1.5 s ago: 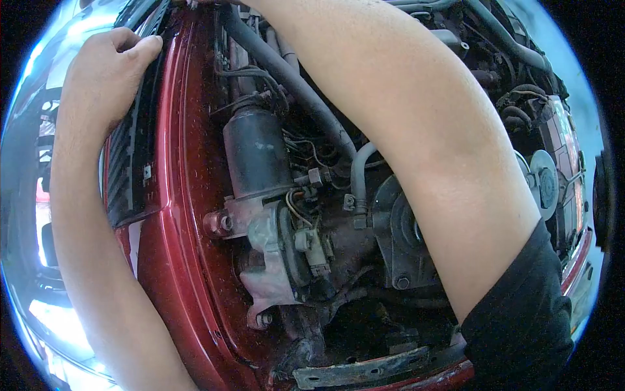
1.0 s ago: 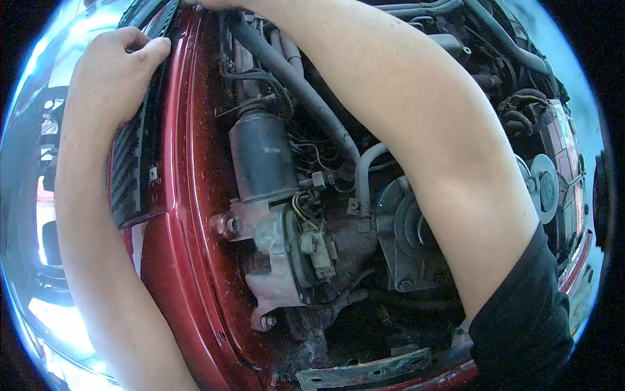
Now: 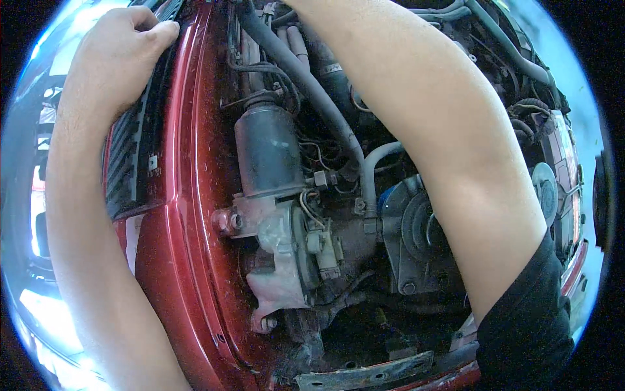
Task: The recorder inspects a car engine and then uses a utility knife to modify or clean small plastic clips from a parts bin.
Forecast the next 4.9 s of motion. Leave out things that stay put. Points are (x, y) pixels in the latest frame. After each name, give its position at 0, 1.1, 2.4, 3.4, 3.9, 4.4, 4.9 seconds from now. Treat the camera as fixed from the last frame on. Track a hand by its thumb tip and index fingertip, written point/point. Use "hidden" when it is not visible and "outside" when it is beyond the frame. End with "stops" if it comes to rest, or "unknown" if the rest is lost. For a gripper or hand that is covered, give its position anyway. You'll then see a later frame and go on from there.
right hand: outside outside outside outside outside (184, 6)/outside outside

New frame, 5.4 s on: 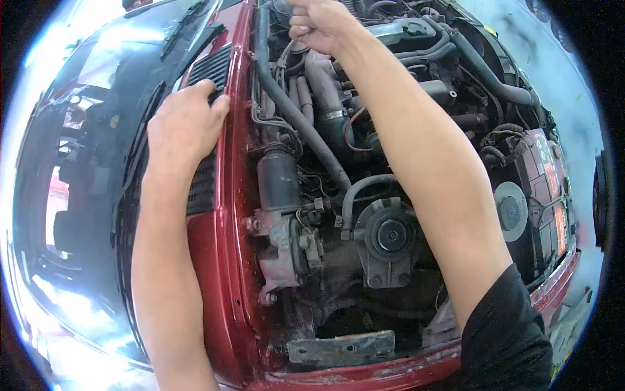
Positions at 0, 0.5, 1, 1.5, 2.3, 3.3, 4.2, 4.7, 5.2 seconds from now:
left hand: (225, 96)/(209, 93) (205, 105)/(179, 72) outside (203, 213)/(164, 172) (189, 199)/(167, 183) (228, 206)/(190, 182) (239, 179)/(199, 174) unknown
right hand: outside/(291, 2) outside outside/(386, 30) (417, 213)/(420, 205) (412, 230)/(418, 218) (410, 225)/(411, 210) (492, 349)/(472, 338) outside outside

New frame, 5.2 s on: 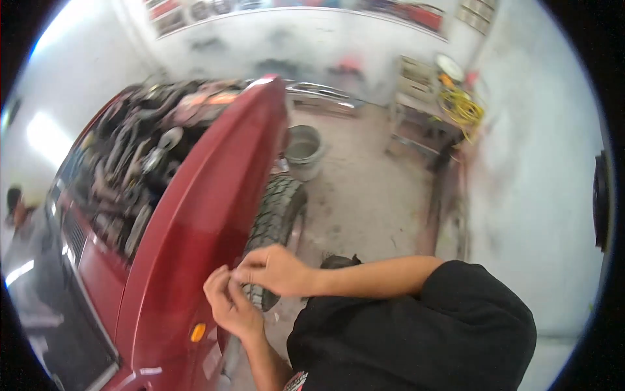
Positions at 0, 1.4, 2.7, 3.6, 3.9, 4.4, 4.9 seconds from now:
left hand: (233, 279)/(231, 273) (417, 103)/(415, 107) (427, 89)/(435, 92) (424, 89)/(430, 93) (416, 81)/(422, 85) (421, 90)/(428, 94) (435, 95)/(437, 97)
right hand: (238, 270)/(242, 273) (421, 99)/(423, 99) (429, 76)/(428, 78) (418, 71)/(417, 73) (415, 72)/(413, 74) stops

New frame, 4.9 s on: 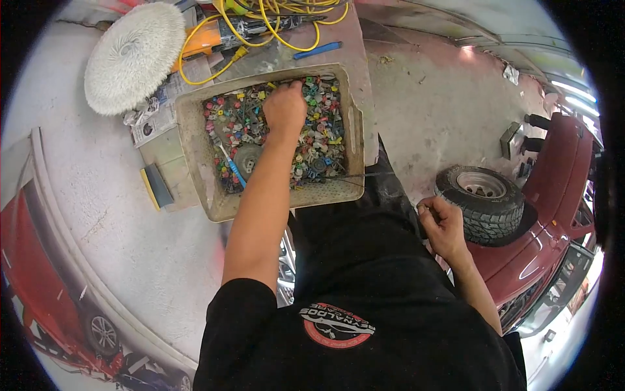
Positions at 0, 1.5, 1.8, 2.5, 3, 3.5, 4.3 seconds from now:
small yellow plastic clip: hidden (346, 221) (291, 180) hidden hidden hidden hidden
left hand: (299, 90)/(296, 83) (340, 228)/(342, 216) (287, 174)/(293, 166) (316, 138)/(311, 129) (311, 125)/(322, 106) (323, 117)/(326, 103) (332, 96)/(327, 90)
right hand: (422, 211)/(422, 208) (431, 232)/(428, 230) (414, 235)/(412, 234) (393, 262)/(391, 263) (398, 254)/(395, 256) stops

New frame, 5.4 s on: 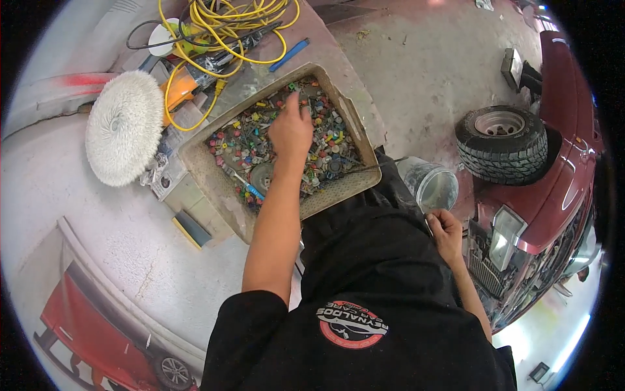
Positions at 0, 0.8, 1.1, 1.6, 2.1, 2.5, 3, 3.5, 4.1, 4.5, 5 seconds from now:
small yellow plastic clip: hidden hidden hidden hidden hidden hidden hidden hidden hidden (388, 169) (351, 159)
small grey-white plastic clip: hidden (312, 92) (296, 115) (294, 124) (273, 145) (269, 152) (270, 155) (271, 151) (270, 141) (304, 143) (338, 156)
left hand: (304, 110)/(296, 105) (312, 95)/(310, 91) (291, 119)/(295, 115) (286, 132)/(289, 121) (268, 148)/(268, 136) (263, 156)/(264, 139) (264, 160)/(264, 147) (265, 157)/(265, 145) (264, 148)/(267, 139) (297, 149)/(297, 137) (332, 161)/(333, 151)
right hand: (430, 216)/(428, 218) (436, 218)/(433, 221) (432, 212)/(429, 215) (427, 211)/(424, 215) (417, 204)/(416, 207) (416, 202)/(414, 206) (418, 204)/(416, 206) (419, 205)/(417, 208) (417, 203)/(415, 205) (390, 176)/(387, 171) (360, 154)/(353, 165)

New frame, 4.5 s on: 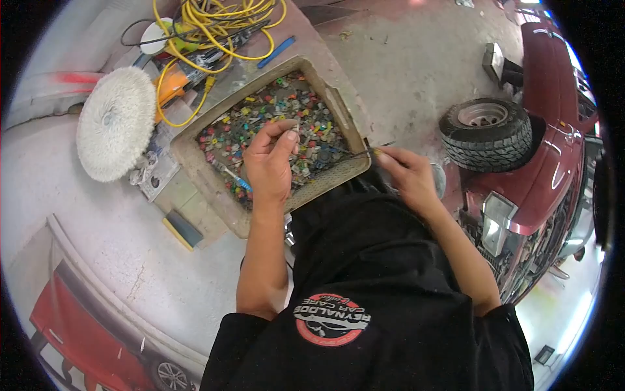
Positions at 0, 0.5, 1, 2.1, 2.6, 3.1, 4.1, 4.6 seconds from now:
small yellow plastic clip: (377, 152) (342, 140) (346, 141) (343, 142) (342, 143) (345, 147) (355, 154) (361, 154)
small grey-white plastic clip: (296, 128) (330, 137) (338, 142) (336, 143) (336, 145) (339, 150) (349, 157) (357, 155)
left hand: (289, 134)/(289, 122) (324, 143)/(324, 133) (333, 149)/(332, 139) (331, 147)/(333, 137) (331, 149)/(332, 140) (334, 155)/(334, 146) (345, 160)/(345, 151) (355, 157)/(354, 149)
right hand: (379, 158)/(376, 155) (350, 134)/(344, 146) (355, 137)/(348, 148) (348, 143)/(341, 146) (348, 142)/(341, 148) (351, 145)/(343, 150) (361, 152)/(353, 157) (367, 153)/(360, 156)

